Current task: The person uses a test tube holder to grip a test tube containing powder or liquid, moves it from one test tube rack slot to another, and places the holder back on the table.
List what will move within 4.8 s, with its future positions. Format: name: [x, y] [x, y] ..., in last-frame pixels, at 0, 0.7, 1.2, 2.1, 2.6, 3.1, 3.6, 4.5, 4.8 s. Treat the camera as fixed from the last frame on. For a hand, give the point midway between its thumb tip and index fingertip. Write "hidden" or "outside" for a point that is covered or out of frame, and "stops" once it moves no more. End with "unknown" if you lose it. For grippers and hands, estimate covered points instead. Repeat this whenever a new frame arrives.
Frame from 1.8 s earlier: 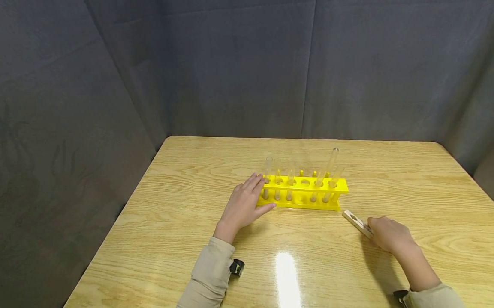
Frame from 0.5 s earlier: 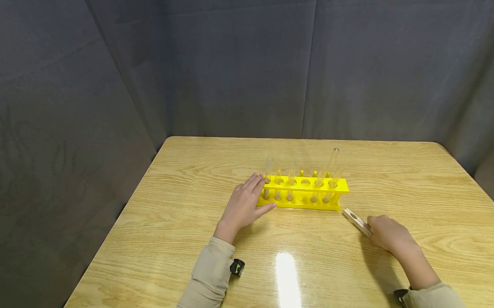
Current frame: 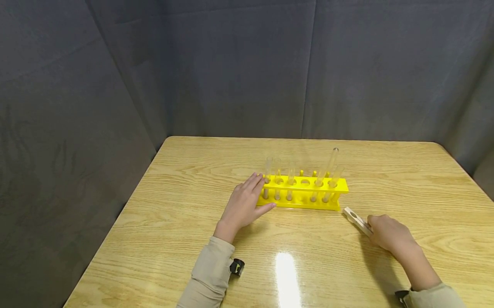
wooden test tube holder clamp: [363, 224] [363, 221] [362, 219] [363, 212] stops
right hand: [365, 229] [363, 228] [361, 226] [357, 213] [359, 214] [359, 216] stops

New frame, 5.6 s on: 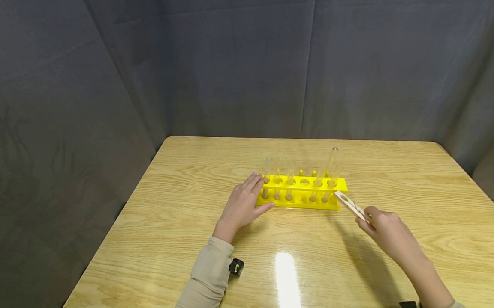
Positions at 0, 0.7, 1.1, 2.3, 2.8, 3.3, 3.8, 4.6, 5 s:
wooden test tube holder clamp: [357, 210] [354, 211] [352, 210] [348, 208] [348, 206] [347, 205] [346, 204] stops
right hand: [355, 217] [352, 217] [350, 216] [347, 213] [346, 213] stops

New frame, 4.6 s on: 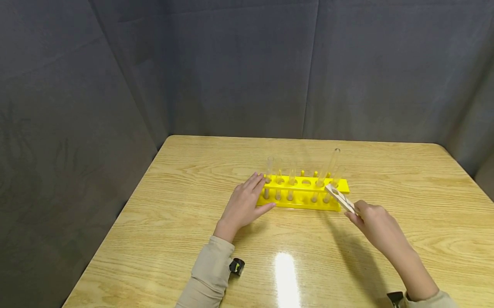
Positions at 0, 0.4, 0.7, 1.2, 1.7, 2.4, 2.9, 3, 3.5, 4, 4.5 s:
wooden test tube holder clamp: [347, 204] [345, 203] [345, 202] [344, 202] [343, 201] [341, 200] [340, 198] [340, 197] [338, 195] [337, 193] hidden
right hand: [346, 213] [345, 212] [345, 212] [344, 211] [343, 211] [342, 210] [342, 210] [342, 209] [341, 206] [340, 203] unknown

